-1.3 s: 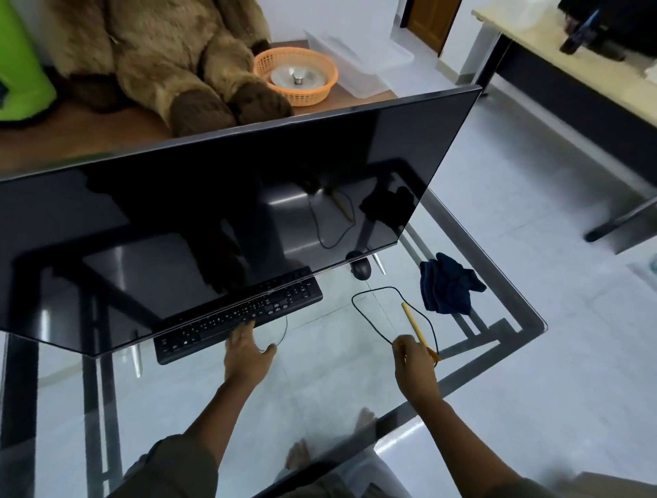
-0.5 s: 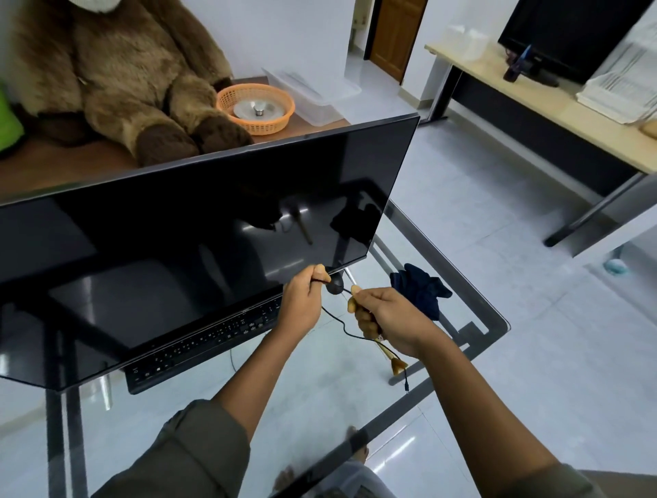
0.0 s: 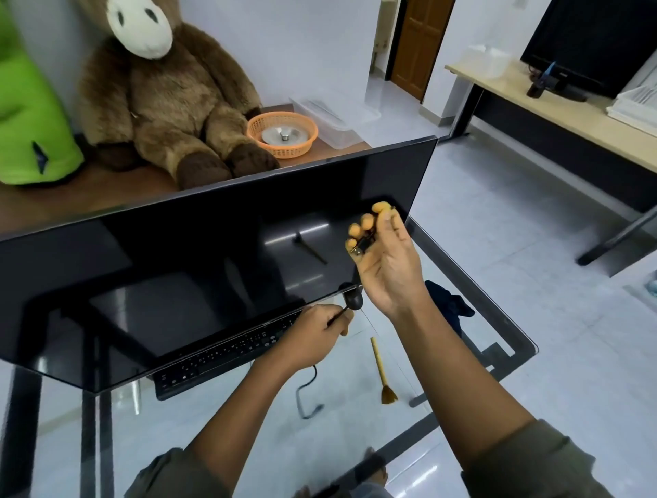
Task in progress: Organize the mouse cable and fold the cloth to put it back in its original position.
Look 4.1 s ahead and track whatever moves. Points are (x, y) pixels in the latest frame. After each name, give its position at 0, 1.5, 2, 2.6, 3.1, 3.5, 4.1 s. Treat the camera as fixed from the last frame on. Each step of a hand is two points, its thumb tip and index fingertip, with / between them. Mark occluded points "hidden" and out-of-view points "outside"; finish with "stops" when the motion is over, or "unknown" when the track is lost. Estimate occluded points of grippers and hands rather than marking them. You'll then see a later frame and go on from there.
black cable: (337, 315) (259, 273) (264, 306) (274, 316) (277, 303) (285, 295) (278, 290)
left hand: (352, 309)/(341, 336) (257, 270)/(267, 299) (256, 314)/(246, 334) (254, 293)/(272, 288) (261, 298)/(272, 298) (263, 287)/(275, 297) (247, 273)/(257, 298)
right hand: (379, 214)/(369, 216) (278, 236)/(273, 262) (253, 292)/(270, 327) (278, 303)/(294, 314) (276, 310)/(279, 327) (277, 296)/(271, 319) (275, 277)/(273, 298)

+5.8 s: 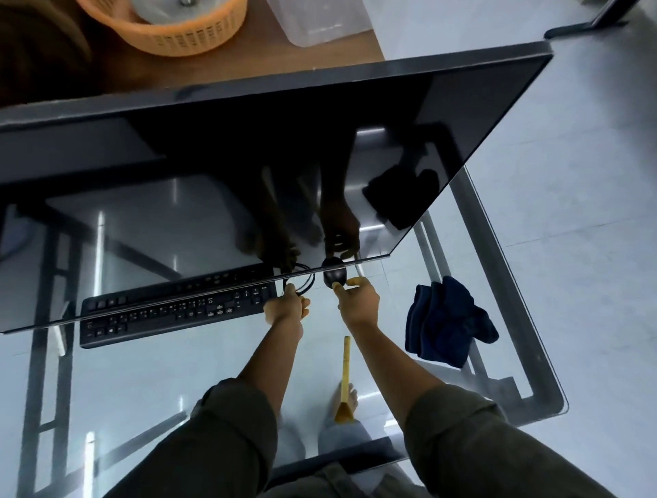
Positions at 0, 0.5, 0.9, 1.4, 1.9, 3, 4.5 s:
black cable: (299, 280) (307, 291) stops
dark blue cloth: (447, 322) (447, 322) (442, 315) (452, 324) (454, 323) (509, 293) (502, 313)
left hand: (292, 285)/(300, 298) (318, 297)/(304, 320) (415, 334)/(387, 331) (418, 323)/(402, 310) (435, 294)/(421, 299) (483, 265)/(487, 266) (485, 307)/(481, 293)
right hand: (336, 283)/(347, 285) (361, 307)/(364, 301) (430, 346)/(444, 329) (508, 357)/(502, 358) (404, 350)/(429, 339) (582, 286)/(569, 274) (563, 309)/(560, 291)

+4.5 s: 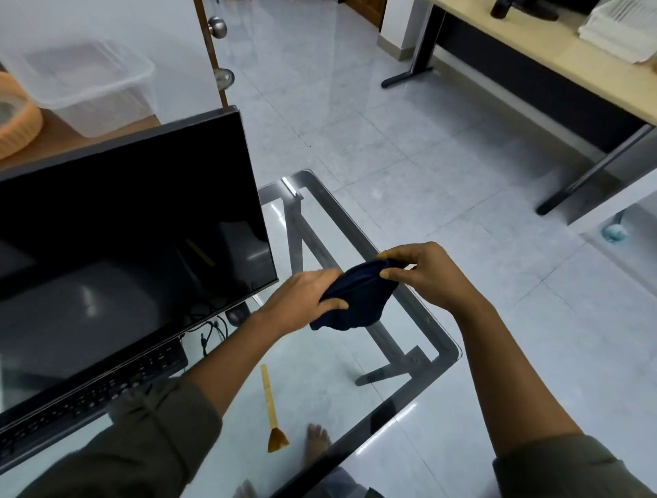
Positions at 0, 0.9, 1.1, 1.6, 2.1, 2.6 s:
dark blue cloth: (358, 295) (329, 319) (329, 319) (323, 319) (325, 313) (333, 314)
small yellow brush: (271, 410) (271, 408) (283, 396) (334, 308) stops
left hand: (340, 294)/(336, 285) (276, 337)/(279, 328) (270, 333)/(273, 326) (311, 326)/(310, 306) (324, 328)/(311, 307) (316, 323)/(302, 299)
right hand: (384, 275)/(378, 263) (261, 402)/(274, 389) (280, 396)/(284, 390) (342, 307)/(350, 301) (343, 288)/(344, 275) (328, 314)/(337, 288)

